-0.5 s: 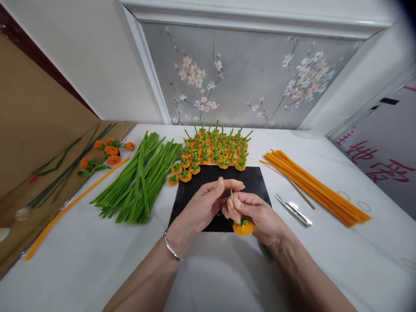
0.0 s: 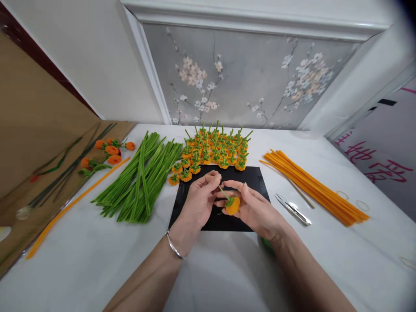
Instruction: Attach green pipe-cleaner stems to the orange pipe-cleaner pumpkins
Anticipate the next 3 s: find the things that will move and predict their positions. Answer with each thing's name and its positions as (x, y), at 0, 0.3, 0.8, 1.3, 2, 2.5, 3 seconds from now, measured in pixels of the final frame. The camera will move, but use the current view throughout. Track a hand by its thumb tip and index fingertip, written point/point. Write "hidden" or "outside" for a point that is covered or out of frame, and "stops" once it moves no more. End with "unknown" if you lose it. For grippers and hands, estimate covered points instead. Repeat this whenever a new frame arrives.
orange pipe-cleaner pumpkin with green stem: (232, 205) (232, 205) (245, 183) (249, 175) (236, 171) (232, 181) (232, 198)
left hand: (222, 177)/(220, 181) (221, 176)/(224, 181) (231, 183)/(226, 200) (242, 193)/(244, 202) (243, 194)/(242, 201) (242, 195)/(239, 188) (241, 212)/(235, 209)
right hand: (243, 184)/(227, 185) (232, 195)/(228, 189) (245, 188)/(245, 176) (241, 185)/(238, 187) (245, 181)/(235, 184) (240, 191)/(234, 192) (231, 210)/(233, 218)

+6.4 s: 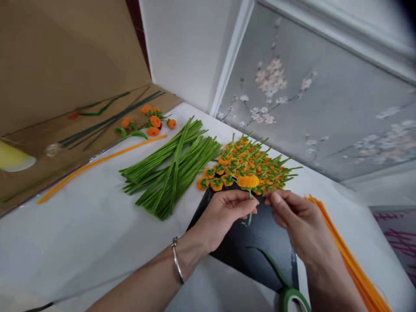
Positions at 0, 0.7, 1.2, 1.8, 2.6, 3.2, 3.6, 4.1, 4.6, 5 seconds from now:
orange pipe-cleaner pumpkin with green stem: (248, 183) (282, 220) (282, 213) (268, 207) (280, 212) (280, 213) (274, 211) (269, 210) (253, 194) (251, 198)
left hand: (259, 203)/(257, 207) (285, 246)/(274, 233) (280, 243)/(274, 251) (271, 235)/(262, 243) (284, 254)/(276, 252) (278, 269)/(272, 248) (283, 246)/(275, 247) (277, 239)/(267, 241) (269, 223)/(267, 228) (273, 229)/(272, 233)
right hand: (268, 195)/(260, 194) (287, 241)/(280, 240) (283, 229)/(278, 236) (270, 222)/(266, 226) (284, 228)/(276, 231) (283, 228)/(273, 231) (279, 226)/(269, 231) (271, 224)/(262, 228) (265, 227)/(254, 232) (271, 226)/(264, 228)

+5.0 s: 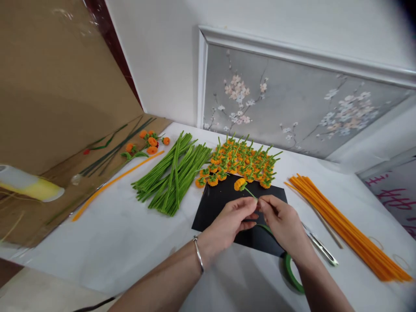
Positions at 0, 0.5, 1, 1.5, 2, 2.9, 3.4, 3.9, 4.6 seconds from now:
orange pipe-cleaner pumpkin with green stem: (240, 185) (217, 187) (204, 192) (206, 185) stops
orange pipe-cleaner pumpkin with green stem: hidden hidden hidden (248, 174) (248, 174) (248, 169) (259, 185) (257, 191) (262, 194)
roll of green floral tape: (296, 272) (296, 272) (296, 272) (296, 272) (280, 264) (278, 258) (279, 259) (283, 262) (284, 268)
left hand: (256, 200)/(259, 206) (264, 215)/(259, 220) (255, 209)/(255, 210) (235, 188)/(240, 187) (232, 184)/(236, 182) (257, 170)/(256, 168) (261, 184)/(257, 184) (264, 198)/(259, 197) (265, 200)/(265, 199)
right hand: (258, 200)/(255, 205) (238, 185)/(236, 189) (209, 182)/(212, 183) (292, 197)/(277, 185) (258, 222)/(253, 229) (278, 195)/(270, 200) (281, 195)/(273, 198) (283, 198)/(276, 198) (278, 209)/(271, 203)

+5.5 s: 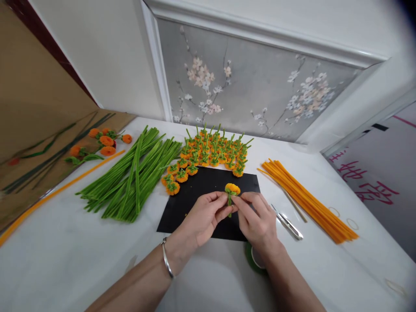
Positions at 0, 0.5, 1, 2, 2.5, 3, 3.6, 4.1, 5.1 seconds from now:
orange pipe-cleaner pumpkin with green stem: (232, 190) (233, 190) (223, 195) (232, 202) (234, 208) (233, 208) (232, 203) (234, 190) (227, 214)
left hand: (228, 196)/(231, 199) (228, 198)/(228, 196) (234, 205)/(232, 189) (240, 213)/(239, 191) (231, 206)/(239, 212) (233, 203)/(237, 207) (229, 198)/(235, 201) (231, 201)/(242, 194) (231, 209)/(239, 207)
right hand: (240, 203)/(232, 198) (240, 204)/(231, 198) (239, 209)/(226, 201) (242, 205)/(236, 206) (241, 205)/(236, 211) (241, 203)/(235, 207) (239, 202)/(231, 205) (239, 198)/(232, 198) (234, 210)/(234, 219)

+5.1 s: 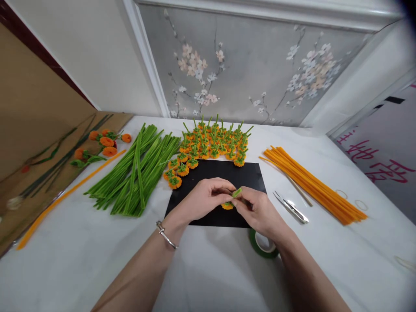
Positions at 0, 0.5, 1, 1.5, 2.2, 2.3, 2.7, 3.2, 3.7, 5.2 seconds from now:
orange pipe-cleaner pumpkin with green stem: (228, 204) (232, 196) (235, 203) (231, 212) (224, 193) (226, 186) (229, 184) (223, 175) (226, 178) (230, 179)
roll of green floral tape: (265, 241) (263, 241) (264, 240) (263, 242) (260, 244) (259, 243) (255, 238) (257, 237) stops
left hand: (231, 198)/(239, 196) (228, 192)/(236, 196) (231, 201)/(235, 208) (235, 204)/(233, 208) (214, 168)/(228, 187) (213, 171)/(225, 183) (232, 191)/(232, 187) (228, 183)/(225, 184) (232, 185)/(227, 186) (236, 187)/(231, 191)
right hand: (235, 199)/(235, 207) (237, 192)/(233, 196) (238, 191)/(242, 203) (236, 194)/(235, 201) (239, 193)/(235, 197) (241, 191)/(237, 196) (240, 189)/(238, 197) (234, 190)/(235, 181) (236, 189)/(237, 200) (237, 190)/(233, 186)

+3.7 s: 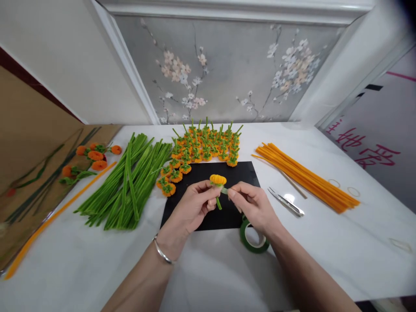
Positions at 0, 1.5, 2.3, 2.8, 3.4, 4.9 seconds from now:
orange pipe-cleaner pumpkin with green stem: (218, 182) (222, 182) (230, 189) (233, 190) (224, 185) (223, 189)
left hand: (224, 188)/(220, 189) (228, 190)/(224, 195) (227, 194)/(226, 203) (232, 197)/(235, 203) (226, 191)/(224, 191) (236, 199)/(230, 189)
right hand: (229, 191)/(231, 203) (230, 192)/(227, 188) (234, 195)/(224, 185) (235, 194)/(225, 187) (229, 196)/(231, 198) (228, 195)/(231, 193)

